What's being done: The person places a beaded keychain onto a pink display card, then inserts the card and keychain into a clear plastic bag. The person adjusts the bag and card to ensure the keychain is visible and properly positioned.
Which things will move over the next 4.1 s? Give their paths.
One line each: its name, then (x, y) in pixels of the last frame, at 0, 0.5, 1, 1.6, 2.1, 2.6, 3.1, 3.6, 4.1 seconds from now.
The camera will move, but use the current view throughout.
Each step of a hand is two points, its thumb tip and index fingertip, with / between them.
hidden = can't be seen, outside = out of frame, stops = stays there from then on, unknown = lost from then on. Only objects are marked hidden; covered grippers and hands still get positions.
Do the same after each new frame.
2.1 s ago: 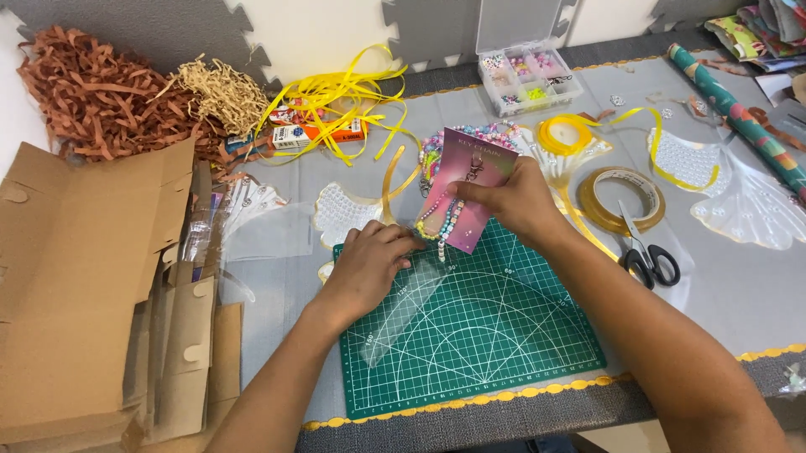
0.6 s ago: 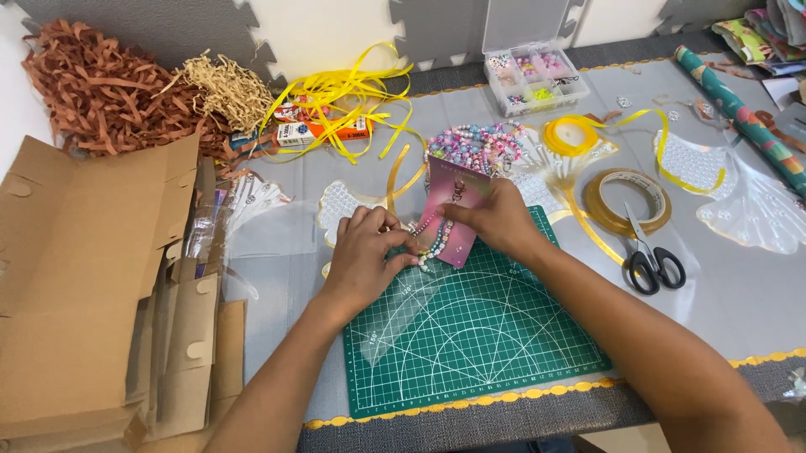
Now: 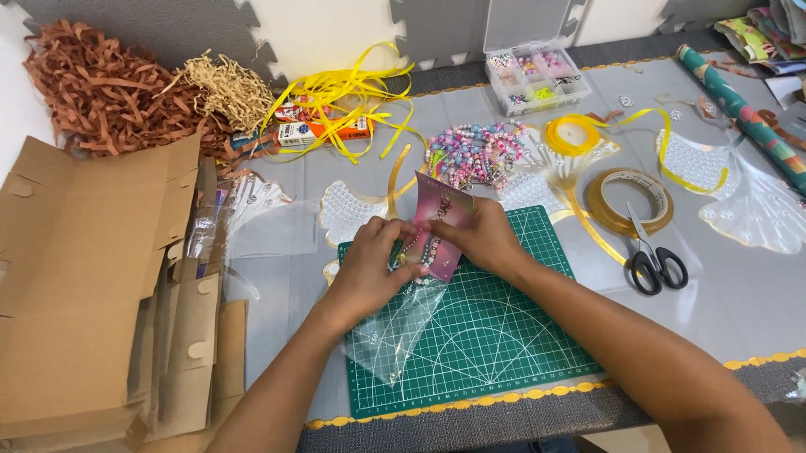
pink display card with beaded keychain: (438, 228) (434, 232) (434, 228) (436, 228) (428, 214) (412, 248) (422, 239) (428, 230) (433, 229)
clear plastic bag: (393, 325) (395, 322) (397, 331) (404, 313) (421, 303) (412, 278) (426, 261) (426, 255) (429, 252)
left hand: (423, 270)/(418, 236) (424, 276)/(409, 221) (424, 278)/(403, 254) (427, 259)/(402, 214) (411, 222)/(417, 218) (379, 202)/(405, 215) (441, 282)/(436, 239) (441, 283)/(444, 257) (451, 304)/(453, 257)
right hand: (416, 224)/(428, 217) (415, 226)/(417, 205) (425, 238)/(431, 223) (421, 238)/(426, 222) (452, 193)/(465, 144) (435, 208)/(430, 186) (448, 187)/(440, 177) (465, 178)/(456, 167) (472, 171)/(465, 163)

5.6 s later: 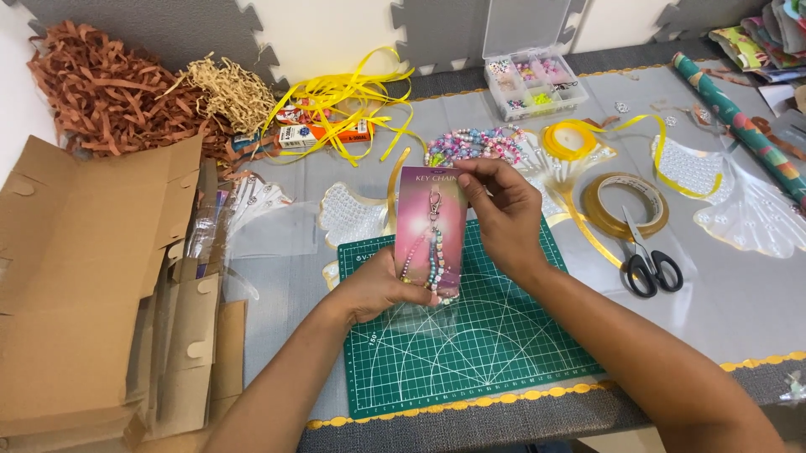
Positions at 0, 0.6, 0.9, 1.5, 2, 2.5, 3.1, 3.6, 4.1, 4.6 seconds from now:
pink display card with beaded keychain: (429, 233) (425, 238) (423, 243) (421, 247) (352, 200) (355, 202) (362, 205) (415, 254) (422, 268) (421, 266)
clear plastic bag: (427, 253) (423, 258) (422, 260) (423, 261) (356, 207) (358, 206) (365, 210) (417, 262) (423, 277) (422, 273)
left hand: (443, 310)/(446, 260) (443, 308)/(446, 260) (440, 302)/(441, 258) (419, 223)/(442, 244) (385, 218)/(371, 198) (395, 226)/(372, 205) (338, 187)/(363, 186) (361, 191)/(424, 210) (378, 203)/(412, 201) (376, 203)/(397, 198)
right hand: (461, 175)/(456, 163) (454, 182)/(448, 171) (451, 186)/(445, 176) (444, 194)/(440, 180) (412, 259)/(407, 233) (417, 251)/(414, 227) (412, 241)/(426, 200) (434, 206)/(429, 185) (430, 213)/(444, 225) (429, 216)/(430, 205)

